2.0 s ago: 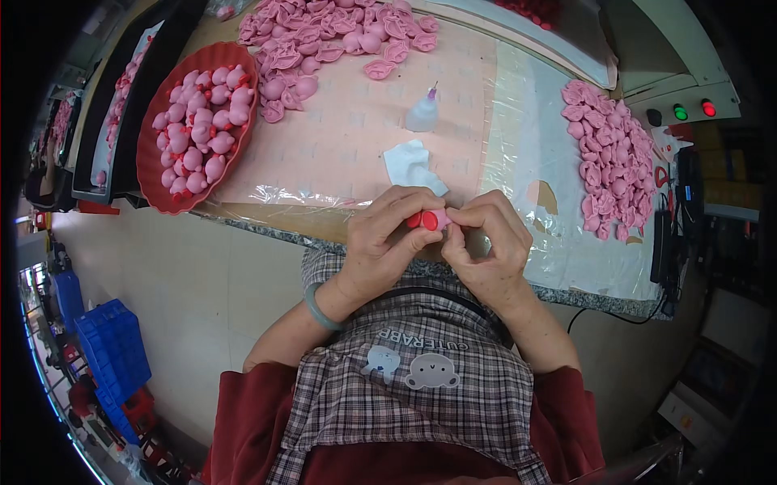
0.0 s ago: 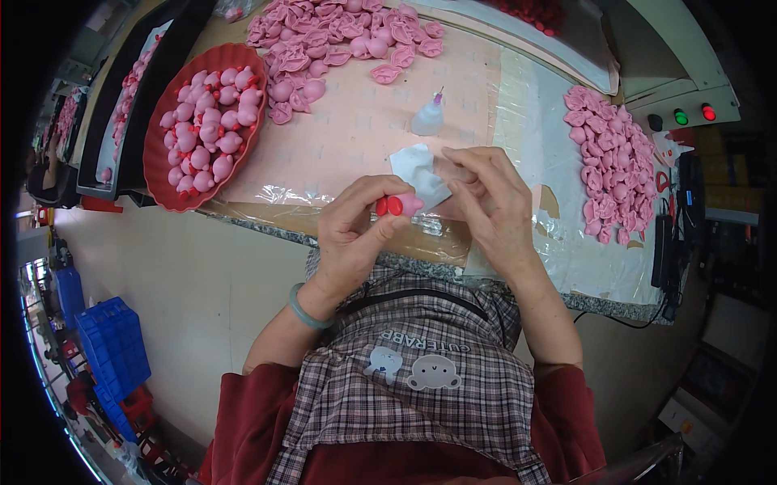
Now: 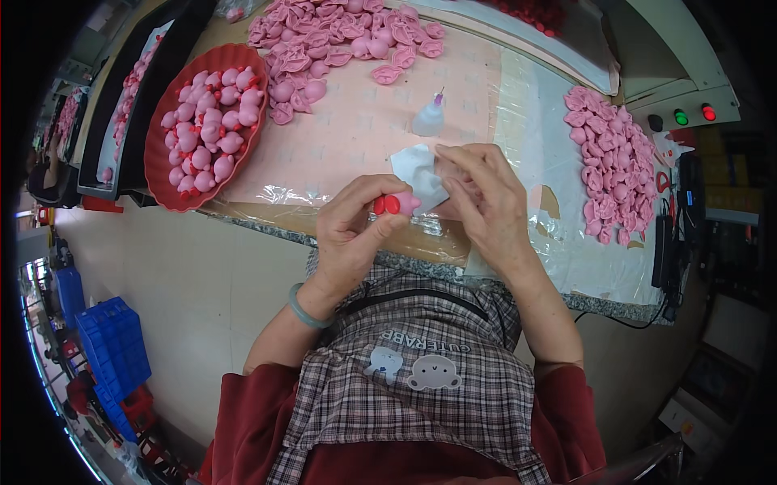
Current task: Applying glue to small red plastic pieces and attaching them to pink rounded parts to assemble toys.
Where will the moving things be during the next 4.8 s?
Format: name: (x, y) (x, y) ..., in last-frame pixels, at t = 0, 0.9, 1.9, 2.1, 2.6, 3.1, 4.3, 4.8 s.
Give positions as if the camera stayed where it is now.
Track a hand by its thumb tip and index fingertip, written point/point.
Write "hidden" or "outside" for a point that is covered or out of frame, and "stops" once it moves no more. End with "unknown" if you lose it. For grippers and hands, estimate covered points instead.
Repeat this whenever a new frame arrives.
assembled pink toy with red feet: (397, 204) (393, 205) (401, 204) (399, 204) (404, 212) (401, 211) (422, 212) (423, 217)
white tissue: (420, 173) (404, 193) (420, 180) (415, 169) stops
left hand: (408, 221)/(405, 189) (406, 217)/(402, 183) (407, 219)/(405, 186) (404, 220)/(402, 183) (412, 223)/(410, 195) (412, 223)/(409, 194) (407, 219)/(407, 198) (410, 223)/(410, 206)
right hand: (448, 187)/(443, 160) (425, 208)/(425, 201) (434, 194)/(434, 180) (446, 190)/(439, 177) (431, 210)/(432, 200) (428, 210)/(430, 201) (423, 224)/(426, 185) (417, 226)/(422, 188)

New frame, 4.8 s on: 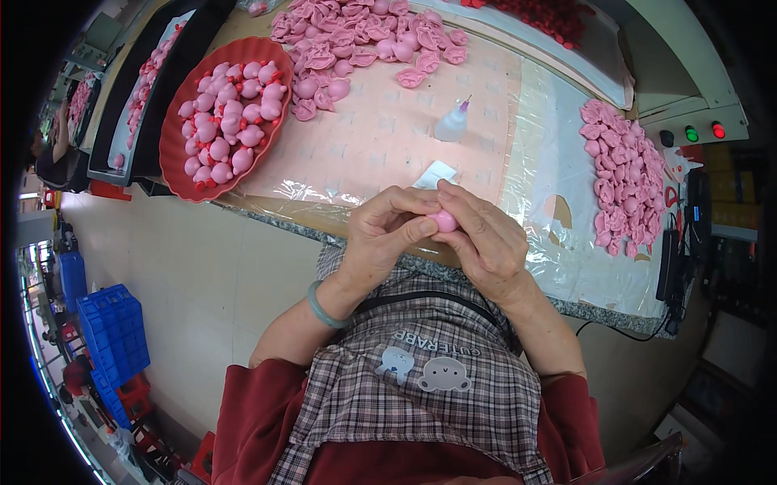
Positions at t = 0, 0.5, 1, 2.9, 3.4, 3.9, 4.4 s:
right hand: (437, 229)/(445, 192) (436, 228)/(445, 191) (436, 228)/(444, 191) (451, 213)/(457, 205) unknown

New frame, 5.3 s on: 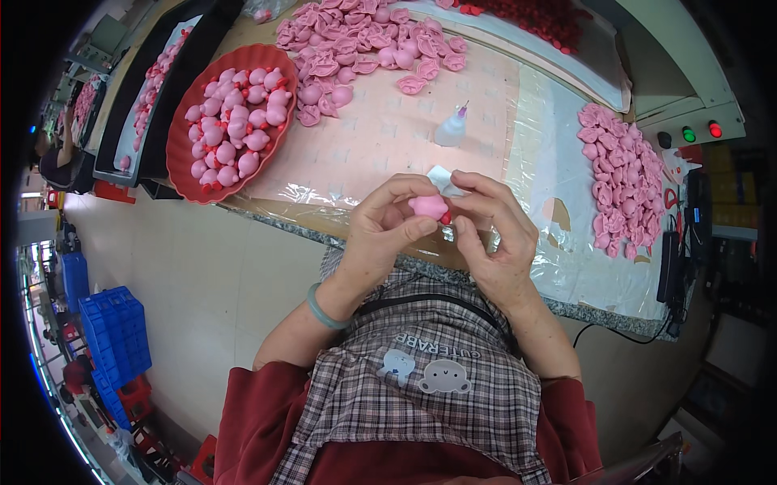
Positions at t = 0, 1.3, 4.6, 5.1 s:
assembled pink toy with red feet: (431, 209) (444, 222) (443, 216) (444, 215)
left hand: (432, 223)/(431, 185) (432, 222)/(435, 204) (432, 214)/(434, 197) (432, 213)/(435, 196)
right hand: (461, 214)/(458, 198) (440, 224)/(445, 191) unknown

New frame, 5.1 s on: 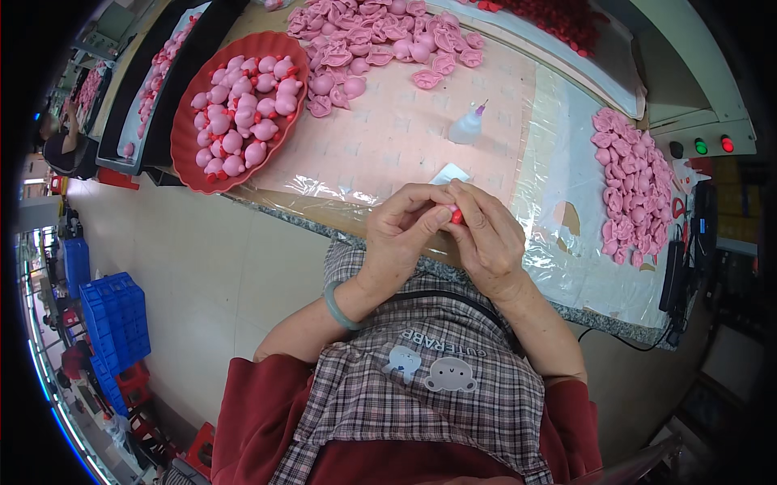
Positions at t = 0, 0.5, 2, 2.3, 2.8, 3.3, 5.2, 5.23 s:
assembled pink toy with red feet: (455, 215) (449, 208) (449, 203) (450, 203) (446, 212) (446, 213) (266, 85) (266, 85)
left hand: (444, 212)/(447, 195) (432, 203)/(439, 187) (435, 206)/(442, 182) (444, 212)/(444, 187) (449, 222)/(453, 198) (454, 226)/(456, 204) (415, 89)/(419, 80) (413, 90)/(417, 80)
right hand: (448, 216)/(454, 184) (440, 219)/(452, 180) (452, 219)/(460, 189) (461, 220)/(459, 185) (474, 214)/(470, 201) (472, 215)/(470, 205) (576, 54)/(582, 49) (576, 54)/(582, 50)

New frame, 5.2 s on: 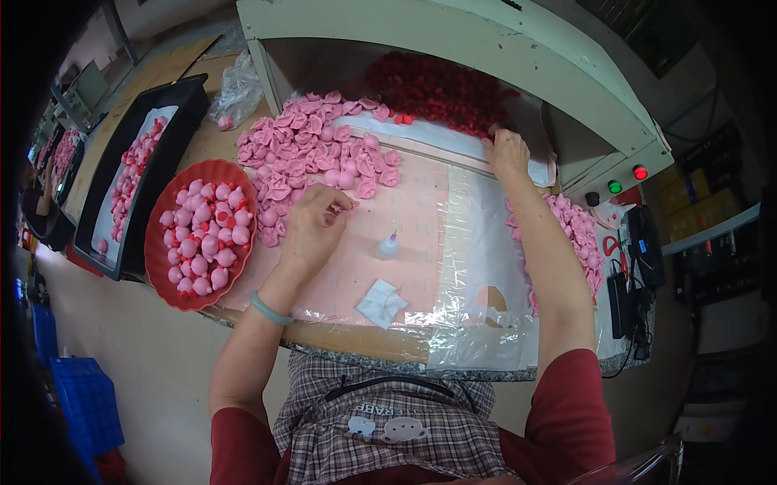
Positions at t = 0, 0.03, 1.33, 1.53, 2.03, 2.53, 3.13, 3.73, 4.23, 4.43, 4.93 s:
pink half shell: hidden hidden (389, 317) (404, 321) (401, 323) (401, 329) (399, 330) (401, 331) (396, 331) (393, 326) (402, 326)
red plastic feet piece: hidden hidden (445, 272) (456, 278) (437, 298) (416, 323) (409, 326) (409, 325) (408, 334) (406, 325) (405, 320)
left hand: (344, 214)/(346, 206) (342, 216)/(344, 207) (389, 329)/(396, 300) (399, 332)/(407, 304) (400, 338)/(407, 312) (401, 337)/(404, 313) (401, 339)/(399, 319) (399, 335)/(396, 322) (395, 337)/(391, 324) (393, 332)/(388, 322) (391, 330)/(388, 325)
right hand: (487, 140)/(492, 133) (487, 140)/(493, 134) (453, 284)/(438, 263) (453, 291)/(446, 267) (436, 307)/(431, 291) (418, 330)/(411, 317) (415, 331)/(406, 320) (415, 333)/(406, 319) (406, 345)/(399, 326) (404, 337)/(399, 317) (405, 333)/(402, 314)

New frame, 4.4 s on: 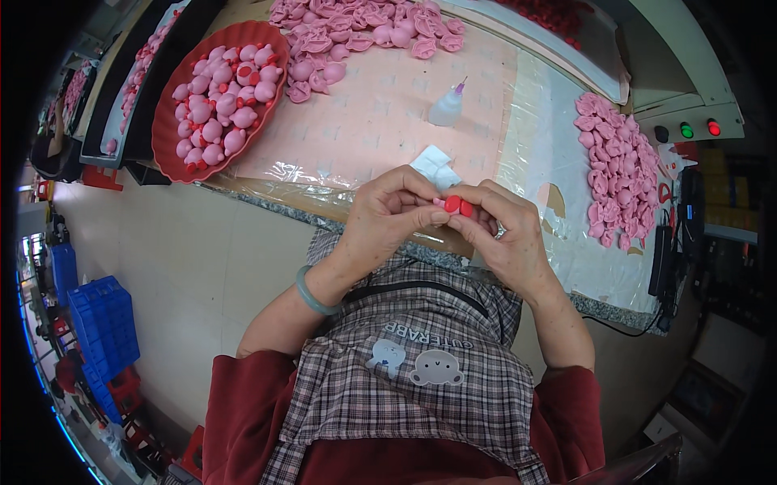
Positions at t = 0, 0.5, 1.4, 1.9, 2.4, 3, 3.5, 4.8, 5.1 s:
glue bottle with purple nozzle: (447, 107) (447, 107) (447, 107) (447, 107) (447, 107) (447, 107) (447, 107) (449, 109) (505, 141)
pink half shell: (442, 205) (453, 207) (442, 202) (440, 202) (443, 209) (453, 193) (451, 199) (422, 170) (441, 172)
red plastic feet piece: (459, 206) (458, 200) (445, 196) (444, 197) (447, 206) (450, 208) (446, 212) (422, 187) (438, 191)
left hand: (441, 212)/(436, 199) (440, 210)/(436, 203) (439, 205)/(446, 187) (441, 210)/(444, 199) (441, 214)/(450, 198) (439, 216)/(447, 189) (436, 217)/(429, 177) (400, 187)/(418, 148) (417, 188)/(434, 149)
right hand: (454, 221)/(452, 194) (456, 216)/(455, 192) (458, 207)/(456, 181) (454, 207)/(454, 187) (461, 210)/(456, 184) (452, 220)/(457, 182) (447, 221)/(456, 181) (450, 126)/(462, 93) (511, 147)/(502, 123)

